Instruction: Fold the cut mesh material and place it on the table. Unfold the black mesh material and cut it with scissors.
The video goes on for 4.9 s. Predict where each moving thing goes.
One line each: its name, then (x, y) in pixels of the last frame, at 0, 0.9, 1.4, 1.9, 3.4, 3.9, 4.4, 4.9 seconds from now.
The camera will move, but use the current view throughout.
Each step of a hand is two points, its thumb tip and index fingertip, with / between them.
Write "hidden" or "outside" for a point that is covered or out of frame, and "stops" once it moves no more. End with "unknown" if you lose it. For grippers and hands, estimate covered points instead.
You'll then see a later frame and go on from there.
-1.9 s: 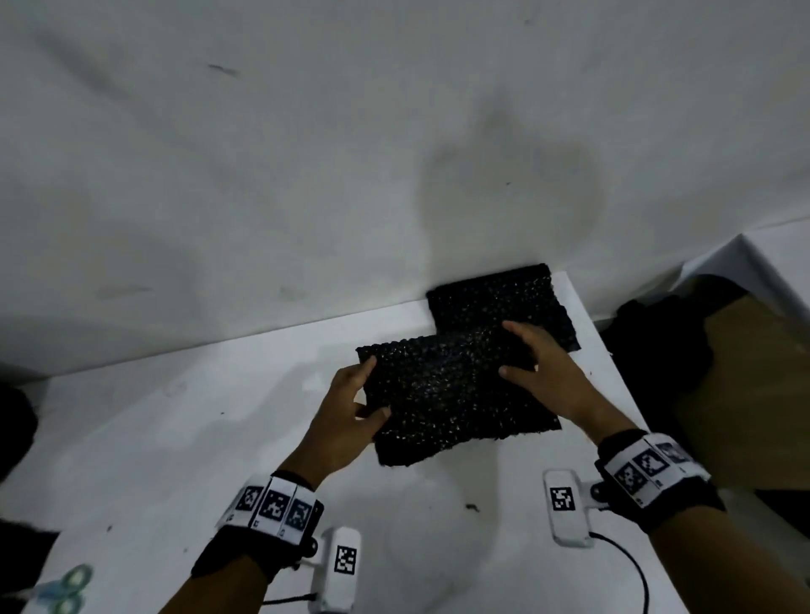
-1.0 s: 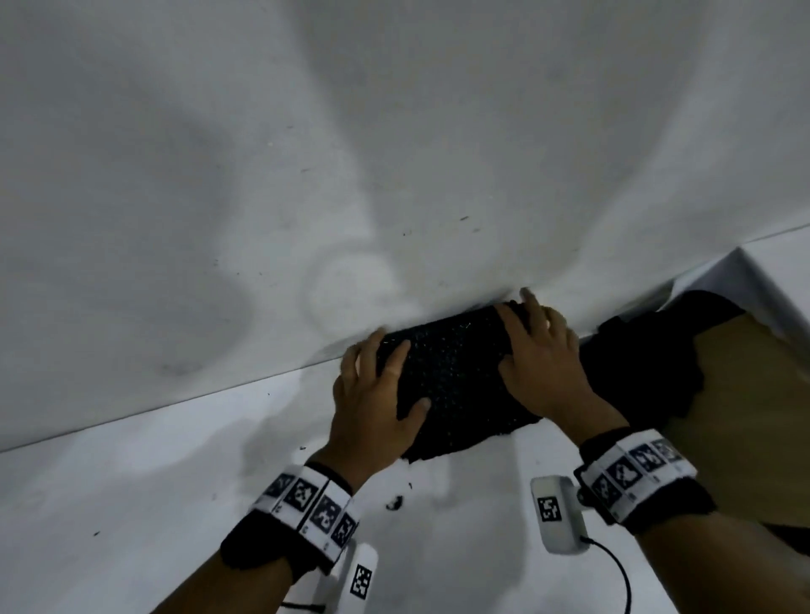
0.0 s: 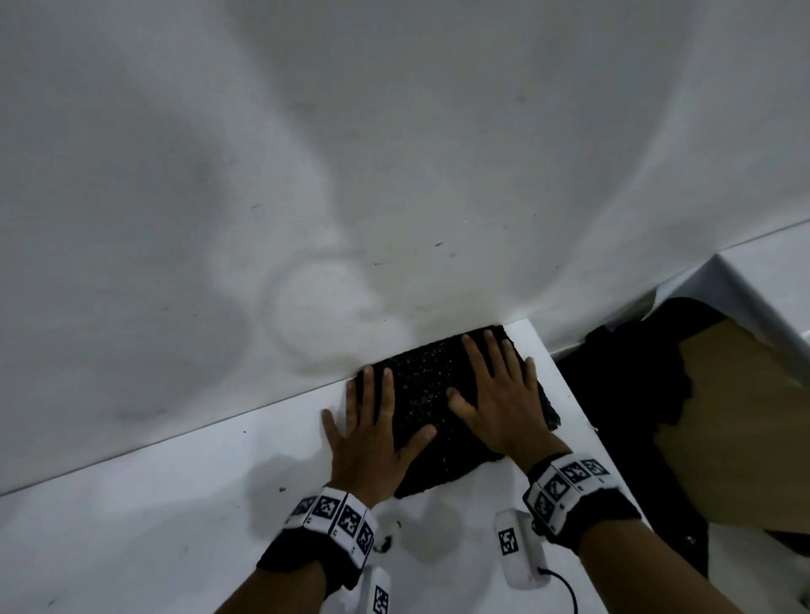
left hand: (429, 426)/(385, 371) outside/(184, 575) outside unknown
right hand: (449, 392)/(466, 340) (294, 604)/(343, 500) outside unknown

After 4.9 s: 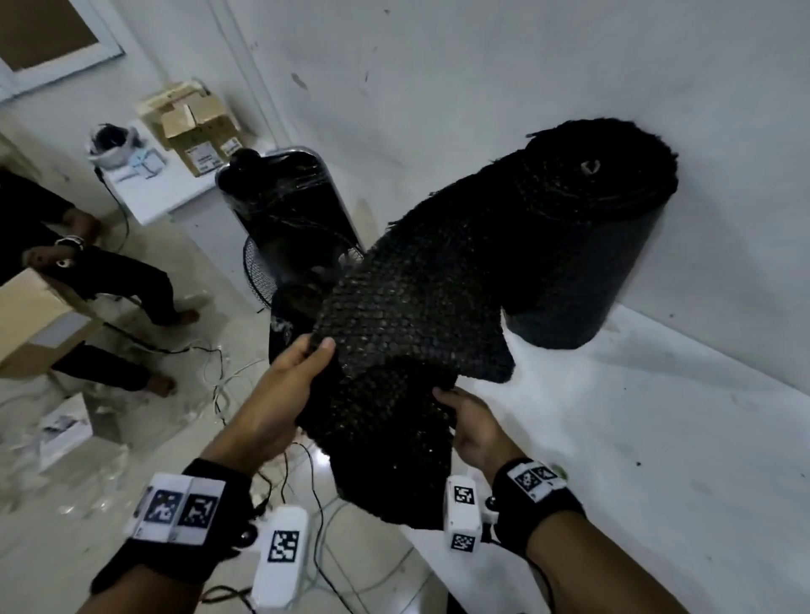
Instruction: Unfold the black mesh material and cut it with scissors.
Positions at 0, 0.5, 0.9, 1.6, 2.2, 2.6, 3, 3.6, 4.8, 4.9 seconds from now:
roll of black mesh with loose end: (475, 285) (481, 298) (483, 306) (484, 298) (490, 291) (503, 295) (492, 294) (477, 285) (472, 279) (469, 275)
blue-handled scissors: (546, 513) (546, 513) (546, 513) (546, 513) (546, 513) (546, 513) (546, 513) (546, 513) (560, 488) (552, 495)
left hand: (330, 340)/(346, 335) (344, 362)/(345, 378) (346, 374)/(327, 352) (332, 348)/(324, 328) (441, 384)/(446, 378) (364, 354)/(370, 334) (420, 374)/(440, 320) (438, 397)/(442, 383) (392, 377)/(400, 362) (390, 369)/(397, 355)
right hand: (434, 393)/(425, 387) (537, 393)/(526, 390) (556, 384)/(560, 367) (547, 398)/(546, 407) (508, 410)/(515, 358) (499, 394)/(494, 387) (476, 385)/(473, 386) (524, 446)/(525, 430) (553, 515)/(552, 481) (548, 522)/(543, 485)

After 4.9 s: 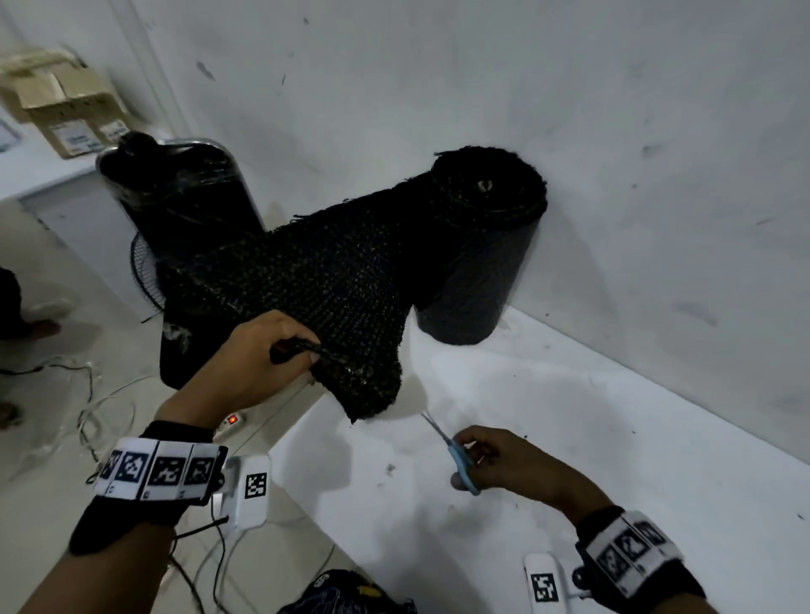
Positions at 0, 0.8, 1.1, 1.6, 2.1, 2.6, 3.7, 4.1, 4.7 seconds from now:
roll of black mesh with loose end: (386, 266) (381, 266) (380, 267) (380, 264) (382, 263) (378, 262) (386, 255) (382, 250) (382, 238)
blue-handled scissors: (457, 454) (436, 423) (427, 417) (424, 407) (419, 396) (412, 385) (401, 364) (401, 360) (400, 353)
left hand: (310, 359)/(317, 344) (307, 340)/(313, 327) (308, 341)/(313, 327) (306, 336)/(310, 323) (316, 338)/(316, 315) (320, 335)/(319, 315) (331, 339)/(324, 318) (329, 331)/(327, 299) (338, 327)/(344, 305)
right hand: (454, 484)/(450, 455) (447, 444)/(420, 419) (431, 437)/(408, 415) (430, 430)/(410, 422) (423, 426)/(411, 421) (412, 410)/(402, 410) (402, 389)/(392, 387) (400, 382)/(389, 380) (398, 373)/(385, 372)

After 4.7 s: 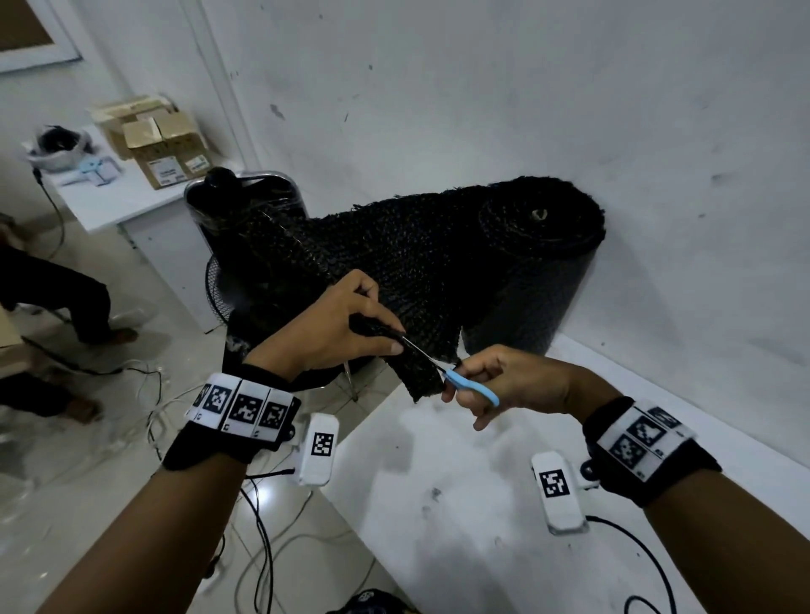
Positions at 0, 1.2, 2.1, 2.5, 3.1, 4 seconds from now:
roll of black mesh with loose end: (443, 268) (448, 269) (451, 268) (456, 268) (456, 268) (465, 268)
blue-handled scissors: (457, 379) (457, 378) (465, 372) (461, 368) (469, 365) (471, 366)
left hand: (398, 351)/(404, 330) (415, 357)/(416, 335) (417, 353)/(421, 330) (428, 353)/(430, 331) (418, 350)/(426, 330) (419, 345)/(422, 319)
right hand: (456, 399)/(442, 396) (457, 401)/(444, 397) (463, 396)/(450, 395) (459, 390)/(445, 389) (471, 385)/(454, 385) (471, 390)/(460, 389)

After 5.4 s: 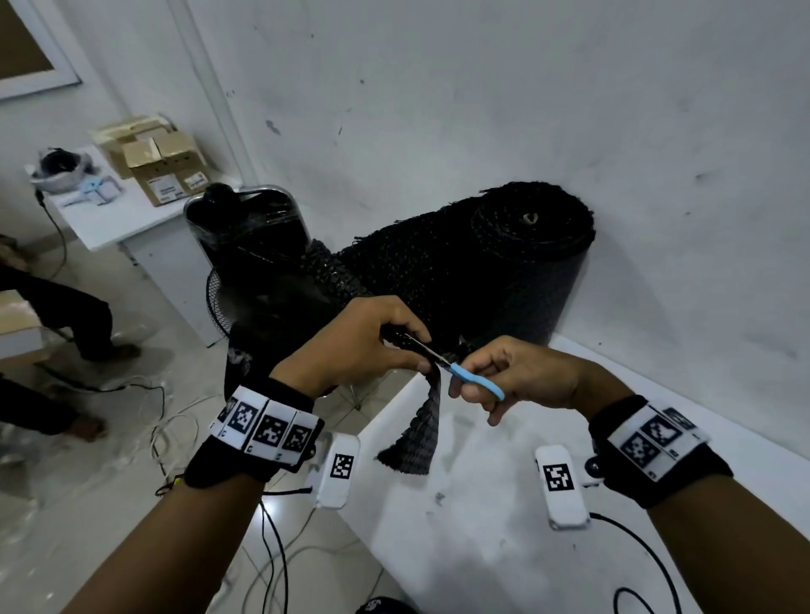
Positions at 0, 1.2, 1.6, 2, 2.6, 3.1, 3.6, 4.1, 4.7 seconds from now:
roll of black mesh with loose end: (463, 273) (466, 274) (467, 277) (469, 278) (471, 279) (469, 280) (472, 279) (475, 279) (479, 280)

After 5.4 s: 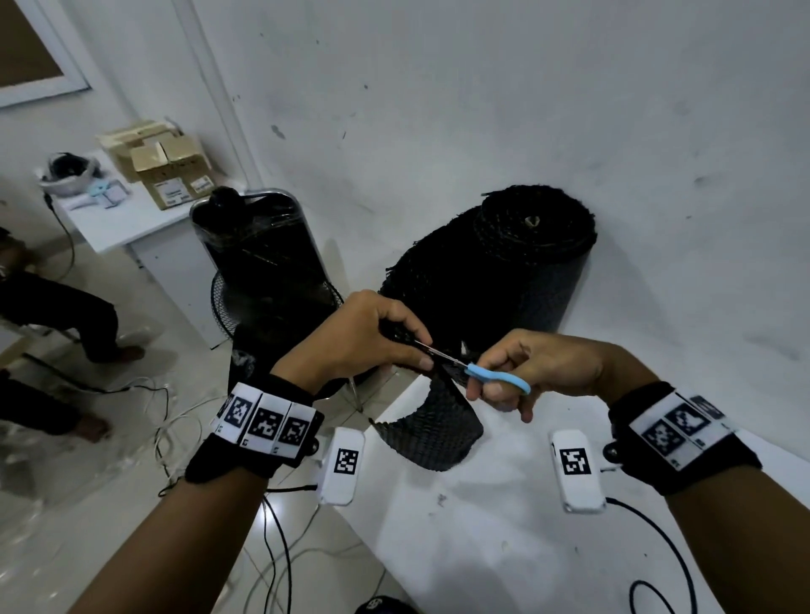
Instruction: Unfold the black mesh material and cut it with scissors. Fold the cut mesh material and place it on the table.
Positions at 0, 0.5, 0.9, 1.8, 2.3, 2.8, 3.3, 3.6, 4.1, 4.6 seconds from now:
roll of black mesh with loose end: (478, 279) (481, 281) (483, 280) (487, 281) (487, 281) (485, 298) (490, 307) (489, 306) (488, 307) (506, 312)
blue-handled scissors: (477, 371) (472, 370) (474, 373) (474, 353) (483, 331) (501, 455) (496, 493) (494, 499) (495, 505) (496, 511)
left hand: (431, 365)/(429, 346) (441, 363)/(436, 349) (441, 373)/(440, 355) (442, 341)/(437, 361) (444, 347)/(442, 365) (414, 406)/(432, 391) (390, 439)/(427, 421) (398, 451)/(435, 436) (394, 456)/(430, 421) (448, 470)/(462, 453)
right hand: (478, 389)/(465, 394) (477, 390)/(461, 395) (480, 389)/(455, 394) (477, 364)/(453, 372) (479, 347)/(462, 352) (490, 476)/(518, 472) (496, 510)/(510, 497) (494, 525)/(510, 509) (469, 489)/(460, 450) (497, 500)/(490, 468)

